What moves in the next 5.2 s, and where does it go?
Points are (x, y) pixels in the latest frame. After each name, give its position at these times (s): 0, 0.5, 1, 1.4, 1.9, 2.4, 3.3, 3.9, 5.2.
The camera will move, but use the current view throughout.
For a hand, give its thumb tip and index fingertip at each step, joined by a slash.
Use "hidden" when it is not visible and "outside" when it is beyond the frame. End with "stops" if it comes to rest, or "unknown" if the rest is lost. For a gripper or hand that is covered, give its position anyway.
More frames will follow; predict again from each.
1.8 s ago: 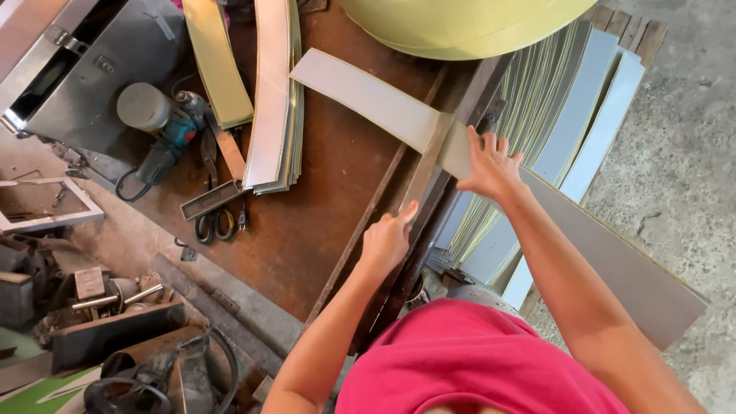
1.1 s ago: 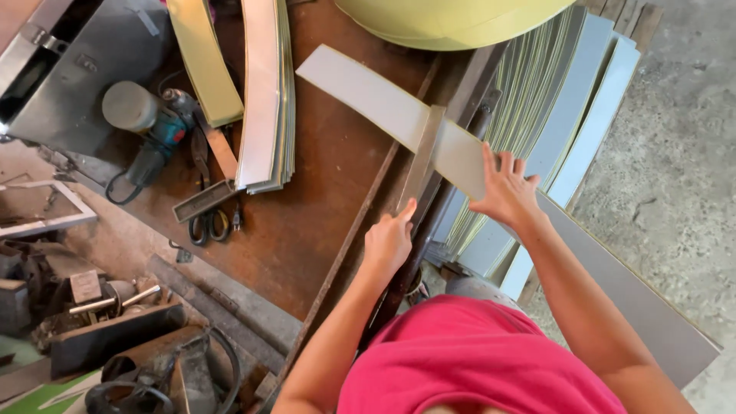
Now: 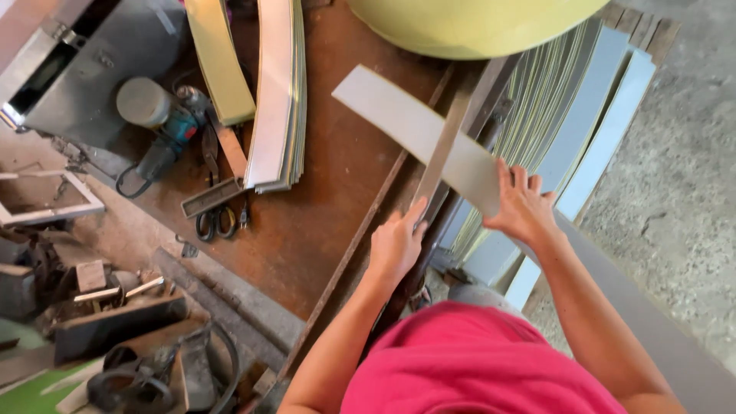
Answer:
flat metal bar with bent handle: (438, 159) (437, 173) (448, 173) (438, 167) (439, 146) (415, 152) (395, 178) (400, 194) (357, 155)
curved gray sheet-metal strip: (536, 228) (537, 220) (560, 230) (558, 239) (566, 239) (545, 240) (586, 231) (634, 238) (563, 222)
left hand: (423, 225)/(426, 198) (420, 221)/(426, 196) (427, 232)/(427, 205) (411, 224)/(419, 200) (407, 226)/(413, 198) (402, 217)/(410, 189) (387, 242)/(389, 216) (392, 254)/(394, 229) (378, 195)/(364, 170)
right hand: (488, 221)/(505, 155) (477, 210)/(495, 142) (495, 219)/(509, 151) (491, 228)/(509, 160) (498, 230)/(512, 161) (499, 236)/(517, 169) (509, 216)/(517, 143) (557, 237)/(563, 158) (491, 209)/(493, 134)

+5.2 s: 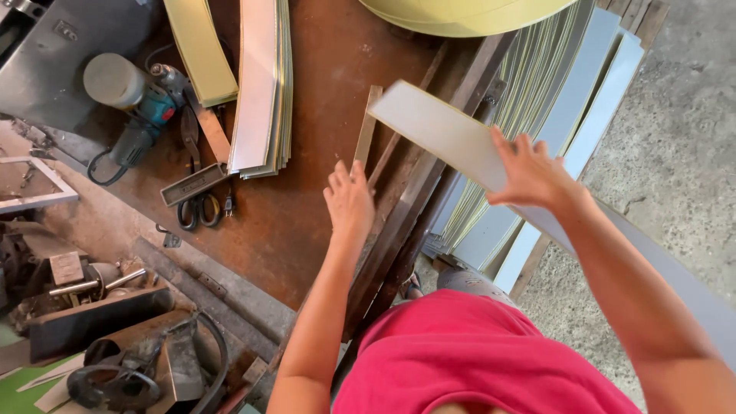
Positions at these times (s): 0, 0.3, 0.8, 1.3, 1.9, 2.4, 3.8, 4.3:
flat metal bar with bent handle: (362, 147) (285, 164) stops
curved gray sheet-metal strip: (569, 216) (433, 120) (376, 102) (249, 16) outside (248, 55) stops
curved gray sheet-metal strip: (578, 155) (578, 155) (578, 155) (578, 155) (578, 155) (578, 155) (569, 163) (571, 176)
left hand: (376, 186)/(362, 160) (484, 219)/(451, 172) (388, 152)/(368, 119) (273, 87)/(235, 74) (299, 135)/(276, 115) (358, 133)/(331, 109) (404, 209)/(397, 173) (401, 209)/(396, 175)
right hand: (492, 201)/(495, 124) (374, 93)/(392, 12) (309, 15)/outside (397, 160)/(393, 155) (398, 146)/(394, 144) (394, 132)/(387, 125) (501, 241)/(523, 254) (500, 245)/(530, 261)

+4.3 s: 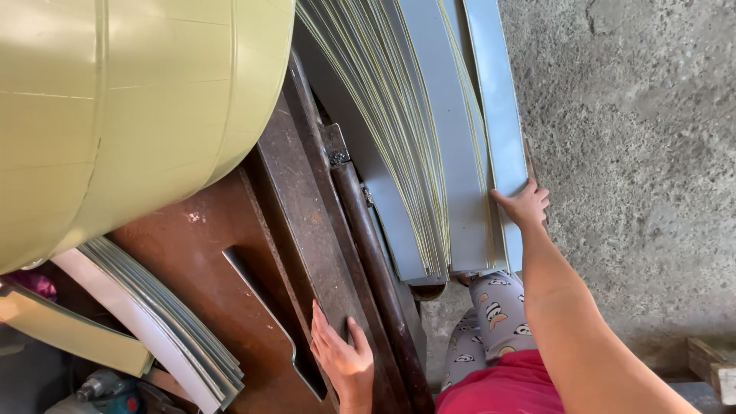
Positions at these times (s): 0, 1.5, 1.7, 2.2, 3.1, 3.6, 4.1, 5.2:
flat metal bar with bent handle: (276, 321) (286, 274) (271, 307) (256, 378) (292, 354) (301, 354) (304, 352) (330, 337)
curved gray sheet-metal strip: (495, 80) (244, 264) (242, 260) (200, 266) (175, 263) (187, 274) (187, 272) (231, 244)
left hand: (350, 320)/(314, 304) (314, 309)/(298, 301) (292, 340)/(278, 333) (319, 412)/(298, 394) (344, 394)/(321, 377) (342, 397)/(324, 380) (343, 395)/(324, 375) (381, 363)/(361, 342)
right hand: (491, 195)/(534, 178) (339, 290)/(318, 223) (358, 260)/(351, 193) (375, 255)/(373, 242) (362, 246)/(352, 238) (390, 273)/(379, 257) (389, 273)/(380, 259) (373, 267)/(332, 198)

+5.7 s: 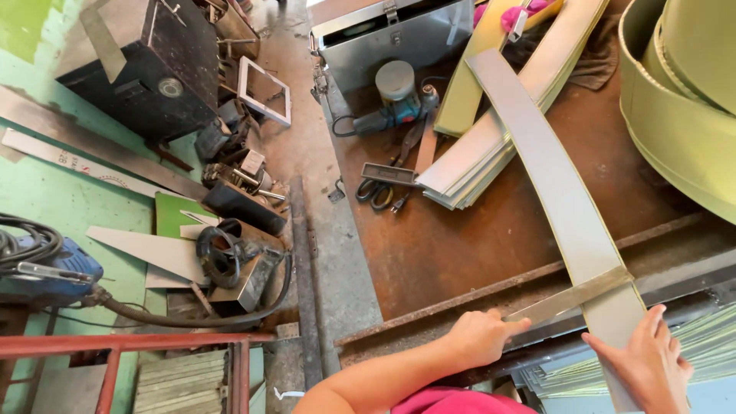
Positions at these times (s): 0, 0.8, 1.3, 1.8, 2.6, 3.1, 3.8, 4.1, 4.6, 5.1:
flat metal bar with bent handle: (554, 305) (546, 300) (566, 269) (545, 296) (562, 279) (564, 265) (553, 290) (556, 286) (556, 287) (549, 274)
curved gray sheet-metal strip: (569, 207) (559, 201) (550, 193) (552, 193) (551, 190) (549, 187) (549, 218) (554, 220) (559, 223) (550, 222)
left hand: (509, 345)/(532, 327) (499, 327)/(528, 312) (503, 325)/(523, 302) (489, 327)/(513, 311) (507, 310)/(530, 294) (507, 309)/(528, 292) (507, 320)/(527, 301) (504, 320)/(524, 302) (504, 324)/(524, 307) (508, 305)/(528, 287)
right hand: (582, 340)/(666, 306) (574, 338)/(663, 304) (556, 340)/(643, 309) (557, 339)/(642, 306) (561, 319)/(648, 286) (560, 319)/(638, 282) (565, 337)/(632, 305) (570, 346)/(642, 314) (555, 325)/(628, 294) (563, 314)/(619, 278)

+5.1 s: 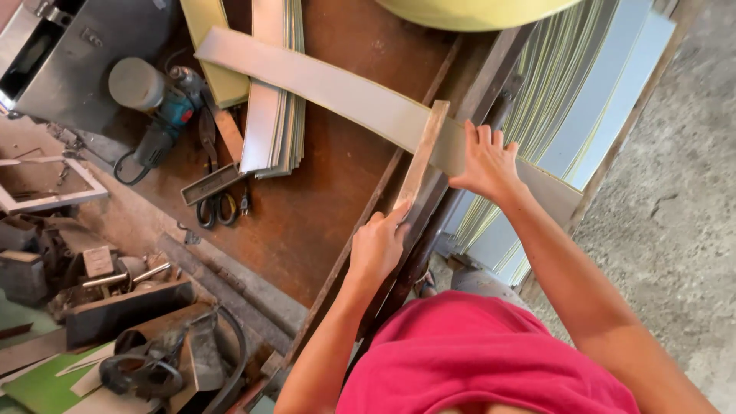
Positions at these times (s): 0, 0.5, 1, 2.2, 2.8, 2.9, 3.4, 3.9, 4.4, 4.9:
flat metal bar with bent handle: (417, 168) (452, 131) (435, 133) (432, 127) (438, 130) (438, 110) (440, 125) (440, 106) (426, 129) (433, 117)
curved gray sheet-metal strip: (393, 115) (422, 96) (408, 79) (419, 76) (408, 83) (409, 81) (416, 78) (421, 85) (432, 91) (443, 105)
left hand: (407, 221)/(410, 193) (434, 198)/(438, 171) (430, 192)/(427, 167) (419, 190)/(422, 164) (427, 179)/(430, 151) (428, 176)/(431, 147) (428, 182)/(431, 155) (431, 178)/(433, 151) (420, 172)/(421, 146) (425, 185)/(426, 158)
right hand: (457, 183)/(473, 120) (477, 158)/(497, 92) (470, 143)/(487, 78) (460, 134)/(484, 69) (462, 142)/(484, 82) (462, 143)/(483, 82) (464, 144)/(488, 84) (471, 146)/(493, 86) (480, 147)/(502, 87) (484, 163)/(509, 100)

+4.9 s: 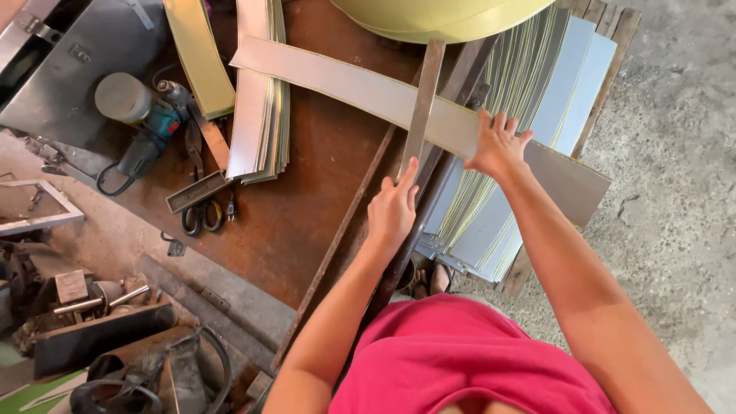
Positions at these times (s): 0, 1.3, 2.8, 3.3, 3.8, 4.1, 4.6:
flat metal bar with bent handle: (419, 123) (422, 159) (411, 126) (409, 111) (408, 148) stops
curved gray sheet-metal strip: (425, 115) (432, 121) (439, 136) (452, 136) (456, 136) (454, 138) (465, 146)
left hand: (413, 188)/(413, 162) (412, 207)/(416, 182) (406, 185)/(404, 154) (402, 193)/(403, 164) (392, 206)/(403, 182) (395, 207)/(402, 182) (402, 202)/(403, 174)
right hand: (467, 168)/(486, 109) (455, 170)/(472, 105) (443, 168)/(458, 108) (463, 181)/(476, 120) (463, 182)/(477, 119) (461, 179)/(474, 118) (449, 175)/(459, 117)

